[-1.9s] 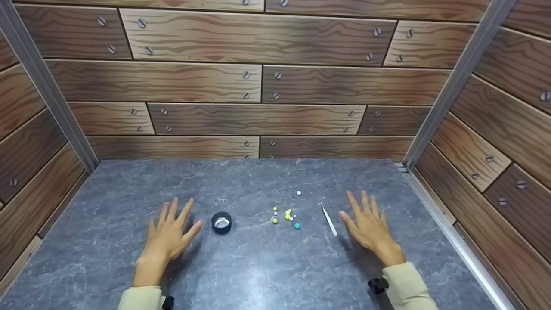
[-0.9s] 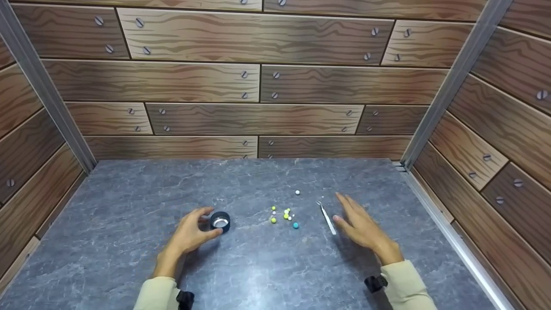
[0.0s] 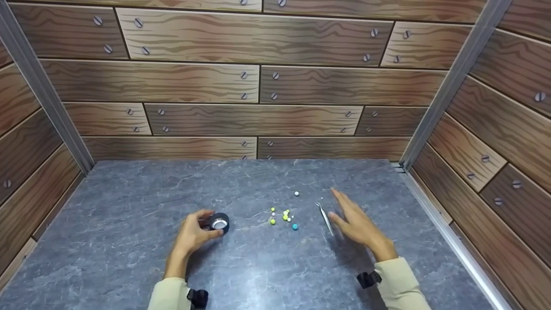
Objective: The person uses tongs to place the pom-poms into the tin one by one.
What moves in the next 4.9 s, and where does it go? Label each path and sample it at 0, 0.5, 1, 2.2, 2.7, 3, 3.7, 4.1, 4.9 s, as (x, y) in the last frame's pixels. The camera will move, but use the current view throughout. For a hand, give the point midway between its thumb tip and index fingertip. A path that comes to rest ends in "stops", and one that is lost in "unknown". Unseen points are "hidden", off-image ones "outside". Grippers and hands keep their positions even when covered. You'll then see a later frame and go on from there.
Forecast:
metal tweezer tongs: (325, 219) (325, 219) (325, 219) (325, 218) (324, 217) (325, 214) (317, 206) (316, 210) (309, 211)
right hand: (337, 203) (336, 205) (334, 209) (331, 219) (335, 221) (335, 220) (325, 208) (322, 214) (317, 213)

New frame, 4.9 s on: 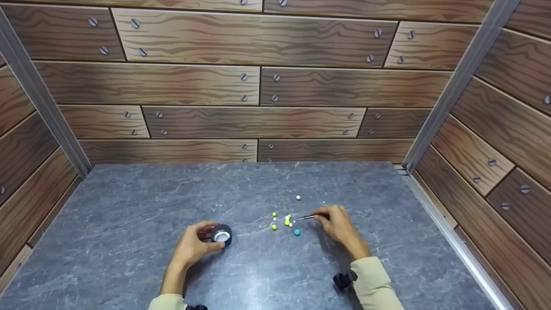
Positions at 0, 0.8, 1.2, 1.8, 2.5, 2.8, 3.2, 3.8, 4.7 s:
metal tweezer tongs: (312, 216) (308, 219) (308, 219) (307, 218) (291, 215) (279, 217) (258, 219) (246, 225) (258, 220)
small white pom-pom: (290, 225) (290, 225) (290, 225) (290, 224) (273, 220) (260, 221) (240, 225) (229, 231) hidden
right hand: (319, 218) (317, 220) (317, 221) (317, 220) (302, 217) (290, 218) (271, 221) (259, 226) (268, 223)

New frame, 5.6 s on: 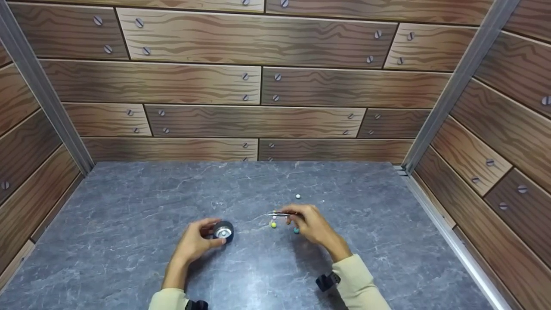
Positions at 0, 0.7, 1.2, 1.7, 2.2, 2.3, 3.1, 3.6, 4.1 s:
metal tweezer tongs: (283, 214) (301, 212) (309, 219) (314, 223) (314, 224) (314, 225) stops
right hand: (292, 217) (305, 215) (311, 223) (316, 227) (317, 226) (317, 227) (317, 229) stops

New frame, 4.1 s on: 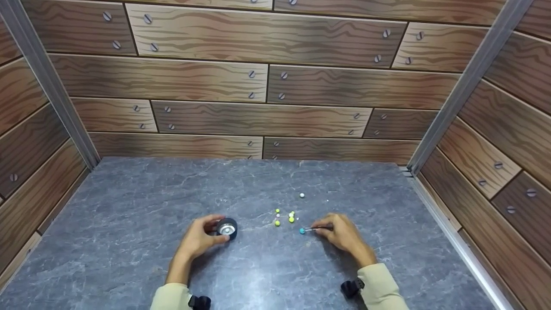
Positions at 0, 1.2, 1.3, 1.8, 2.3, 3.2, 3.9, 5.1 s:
metal tweezer tongs: (318, 228) (295, 221) (291, 221) (265, 220) (250, 222) (256, 222) (280, 211) (304, 215)
teal pom-pom: (302, 231) (279, 224) (275, 224) (249, 223) (234, 225) (231, 230) stops
right hand: (321, 231) (299, 225) (295, 225) (270, 222) (256, 225) (261, 224) (282, 214) (307, 218)

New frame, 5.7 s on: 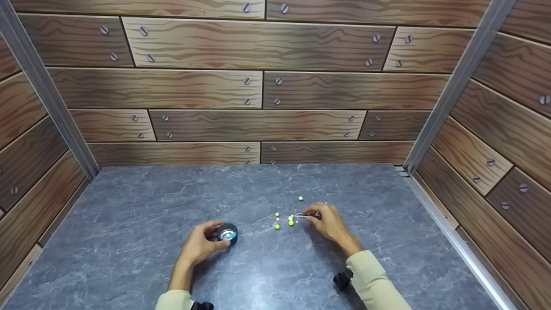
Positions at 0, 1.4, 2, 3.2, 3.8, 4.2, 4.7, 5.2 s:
metal tweezer tongs: (307, 215) (305, 216) (307, 217) (310, 220) (308, 215) (295, 214) (281, 216) (271, 219)
larger white pom-pom: (291, 218) (291, 218) (293, 219) (297, 220) (293, 216) (281, 215) (266, 218) (256, 222)
right hand: (312, 219) (310, 219) (311, 220) (316, 222) (312, 218) (301, 217) (288, 219) (277, 222)

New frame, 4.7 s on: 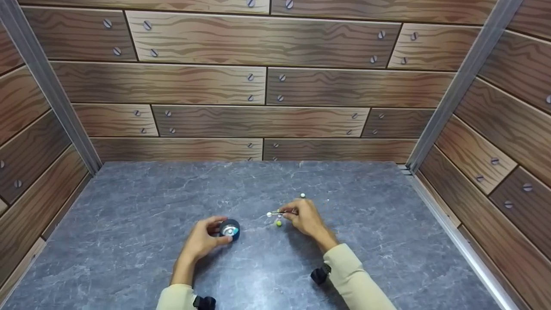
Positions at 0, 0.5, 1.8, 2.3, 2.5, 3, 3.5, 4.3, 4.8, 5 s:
metal tweezer tongs: (283, 213) (273, 216) (251, 223) (248, 225) (248, 226) (252, 225) (253, 225) (279, 213) (294, 206) (299, 204)
larger white pom-pom: (269, 214) (258, 218) (236, 226) (234, 229) stops
right hand: (290, 215) (279, 219) (259, 225) (257, 228) (257, 228) (259, 227) (261, 227) (285, 216) (299, 209) (305, 207)

